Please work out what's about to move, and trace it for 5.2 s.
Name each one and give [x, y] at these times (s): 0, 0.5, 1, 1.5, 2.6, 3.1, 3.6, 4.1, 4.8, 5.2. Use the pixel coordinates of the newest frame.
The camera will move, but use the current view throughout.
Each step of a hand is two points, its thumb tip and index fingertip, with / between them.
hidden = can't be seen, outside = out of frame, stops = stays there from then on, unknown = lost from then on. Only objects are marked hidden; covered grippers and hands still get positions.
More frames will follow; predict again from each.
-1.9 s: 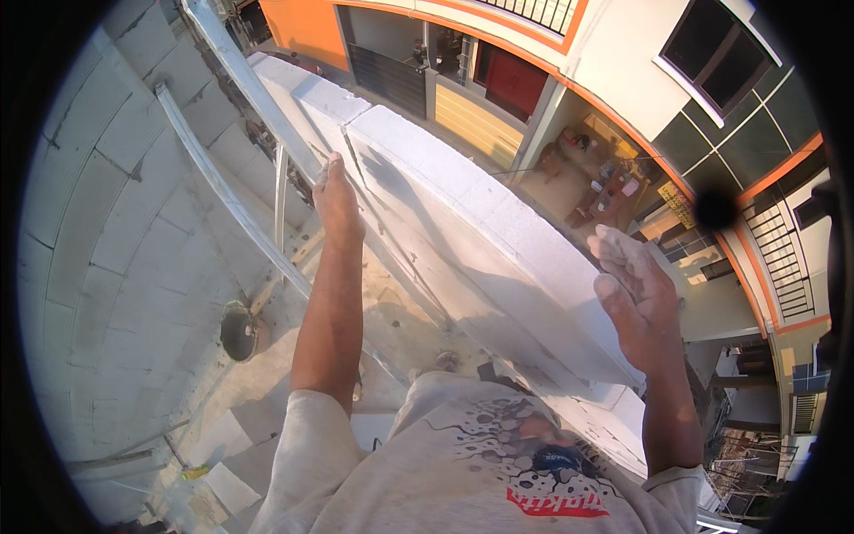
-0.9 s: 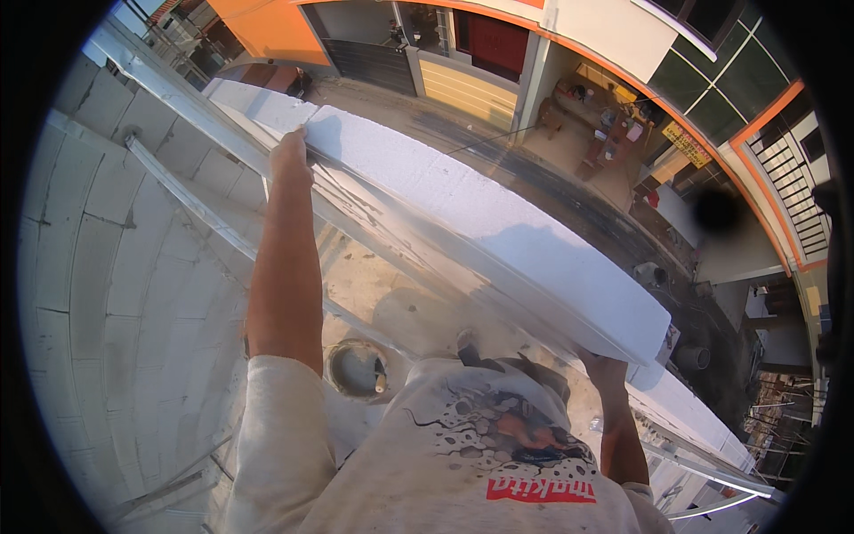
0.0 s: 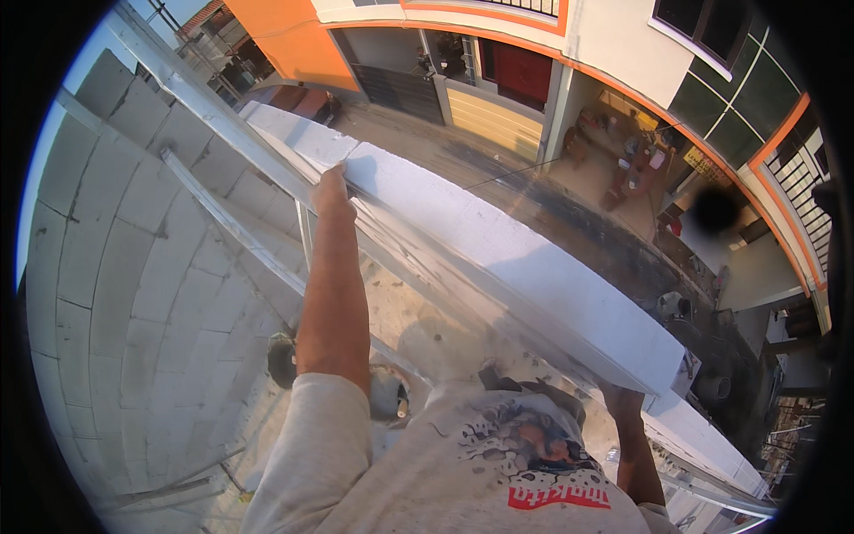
large white concrete block: [514, 264] [526, 286] [524, 289] [522, 294] [523, 290] [536, 280] stops
claw hammer: hidden hidden hidden hidden hidden [591, 447] [545, 394] [560, 509] [636, 518] [609, 431]
left hand: [341, 161]/[339, 168] [323, 160]/[327, 162] [316, 161]/[321, 164] [313, 163]/[316, 163] [313, 153]/[316, 161] [493, 288]/[486, 272] [431, 344]/[416, 329] [461, 368]/[453, 355] [376, 150]/[354, 128] [378, 166]/[354, 140]
right hand: [597, 384]/[613, 361] [592, 380]/[604, 361] [598, 377]/[602, 366] [596, 379]/[604, 359] [600, 389]/[643, 365] [572, 485]/[575, 487] [532, 406]/[534, 404] [562, 501]/[557, 505] [650, 510]/[641, 514] [604, 430]/[604, 439]

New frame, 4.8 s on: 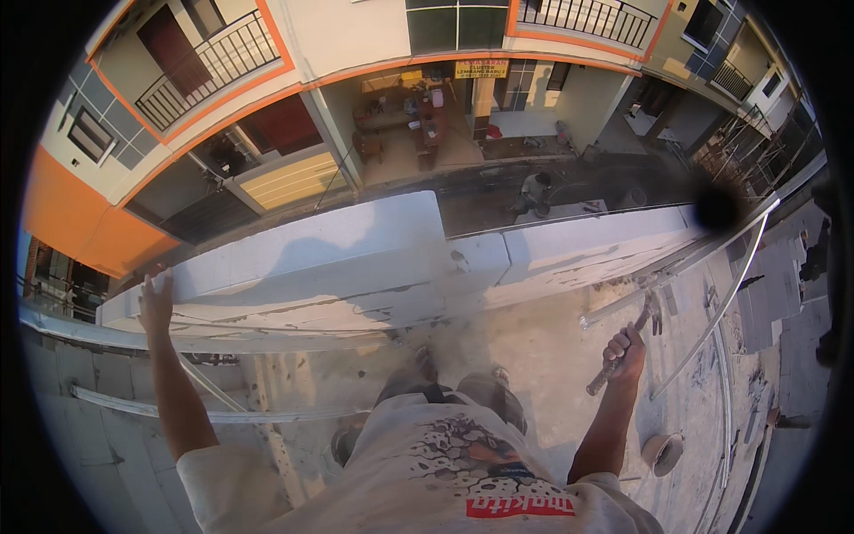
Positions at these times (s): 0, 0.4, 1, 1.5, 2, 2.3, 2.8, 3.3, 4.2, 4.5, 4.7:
claw hammer: [627, 340] [500, 308] [766, 230] [417, 212] [584, 341] [547, 295] [587, 348] [538, 377] [569, 345] [548, 357] [547, 374]
left hand: [170, 275]/[153, 272] [180, 285]/[160, 280] [182, 278]/[161, 279] [181, 274]/[159, 277] [178, 279]/[158, 279] [179, 281]/[158, 281] [177, 283]/[156, 286] [406, 442]/[399, 450] [509, 368]/[495, 365] [484, 518]/[477, 520] [591, 498]/[589, 497]
right hand: [633, 323]/[629, 333] [485, 312]/[493, 318] unknown

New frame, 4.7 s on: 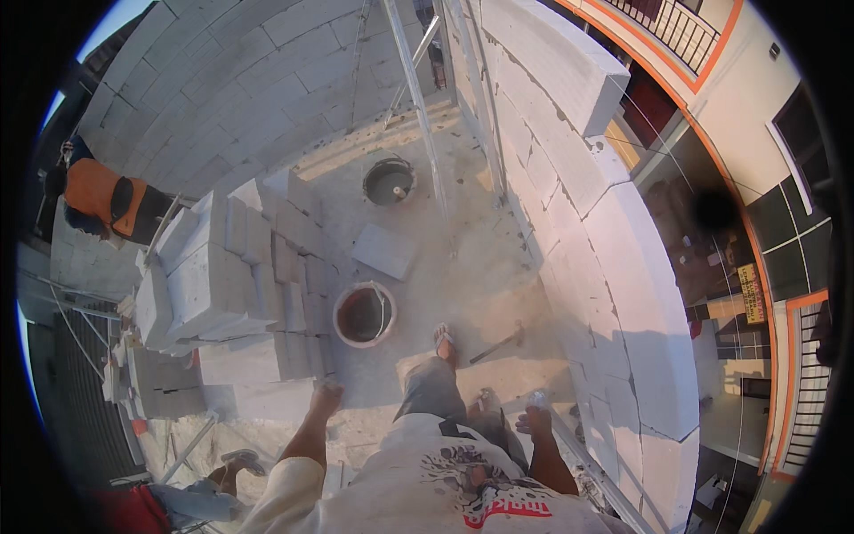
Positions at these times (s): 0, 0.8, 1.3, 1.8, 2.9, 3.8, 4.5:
bucket of grey mortar: [390, 183] [390, 183] [390, 183] [390, 183] [382, 202] [468, 289] [470, 297]
trowel with wooden handle: [398, 190] [398, 190] [398, 190] [398, 190] [398, 190] [398, 190] [474, 339]
left hand: [339, 390]/[339, 390] [263, 363]/[260, 356] [214, 282]/[199, 284] unknown
right hand: [527, 408]/[524, 412] [364, 322]/[372, 310] [444, 248]/[460, 245] [377, 171]/[372, 155] [379, 198]/[392, 201] [495, 277]/[504, 269] [468, 333]/[477, 330]

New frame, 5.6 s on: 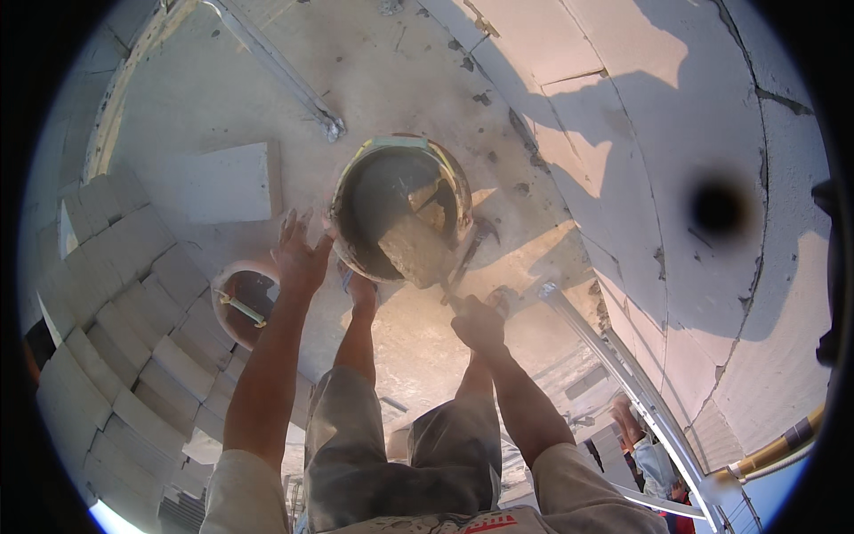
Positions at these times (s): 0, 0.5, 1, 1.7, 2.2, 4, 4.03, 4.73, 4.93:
trowel with wooden handle: [424, 260] [404, 248] [807, 209] hidden [799, 335] [754, 294] [752, 269] [779, 381] [779, 443]
left hand: [334, 234]/[307, 213] [302, 331]/[294, 324] [169, 314]/[176, 307] [236, 377]/[241, 362] [238, 343]/[235, 331] [127, 339]/[132, 326] [121, 343]/[128, 334] [148, 295]/[149, 281] [159, 299]/[163, 298]
right hand: [458, 318]/[466, 306] [462, 330]/[473, 309] [784, 449]/[795, 406] unknown

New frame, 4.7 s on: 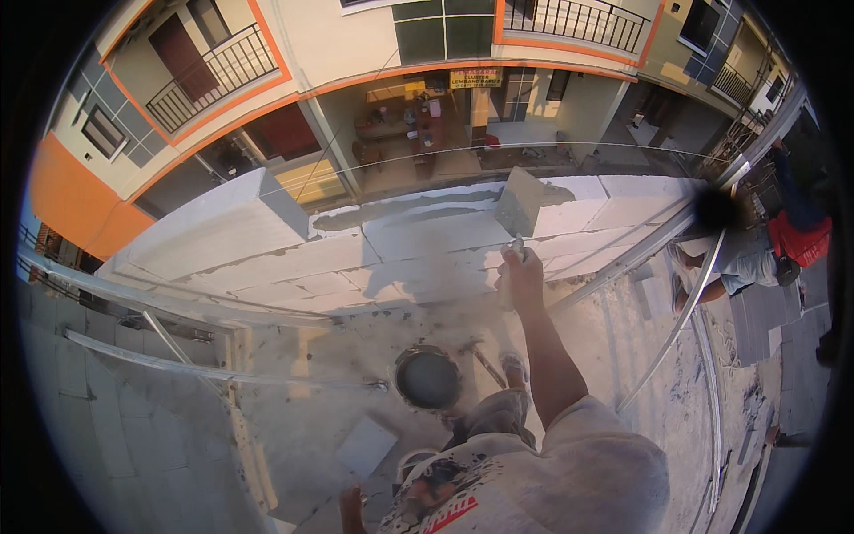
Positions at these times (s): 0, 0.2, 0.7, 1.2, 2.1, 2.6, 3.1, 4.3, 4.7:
trowel with wooden handle: [519, 211] [543, 206] [338, 242] [466, 219] [584, 197] [591, 231] [559, 186] [430, 369] [434, 377]
left hand: [361, 485]/[358, 484] [368, 490]/[371, 492] [366, 479]/[364, 477] [375, 456]/[379, 460] [424, 415]/[425, 420] [448, 433]/[445, 435] [452, 419]/[449, 422] outside [558, 491]/[556, 489]
right hand: [506, 251]/[506, 258] [532, 223]/[532, 232] [321, 275]/[334, 276] [459, 256]/[473, 256] [579, 241]/[586, 247] [604, 284]/[611, 275] [591, 225]/[586, 206] [461, 374]/[464, 366] [453, 383]/[452, 378]

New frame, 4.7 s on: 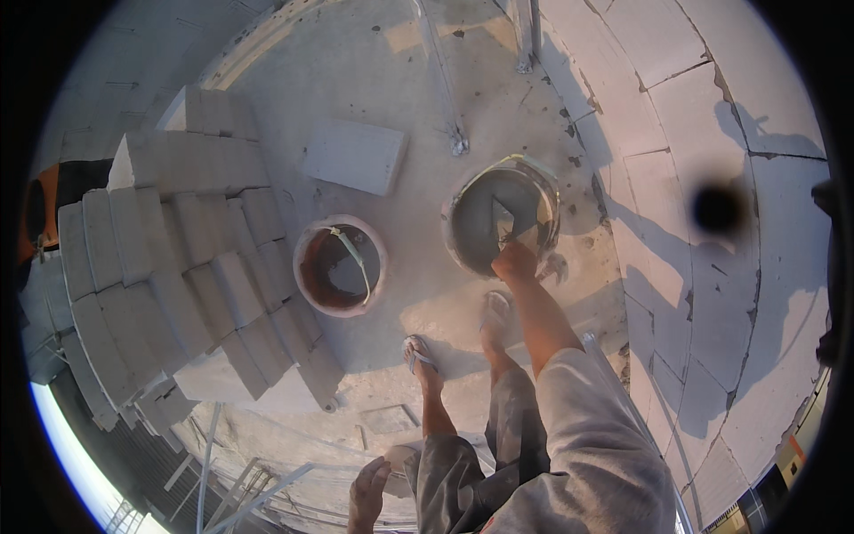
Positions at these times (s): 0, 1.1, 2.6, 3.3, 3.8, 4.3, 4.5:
trowel with wooden handle: [503, 227] hidden hidden outside hidden hidden [740, 202]
left hand: [379, 477]/[379, 466] [234, 345]/[242, 343] [235, 249]/[241, 251] [216, 260]/[225, 260] [233, 254]/[238, 252] [248, 238]/[250, 245] [252, 244]/[257, 249]

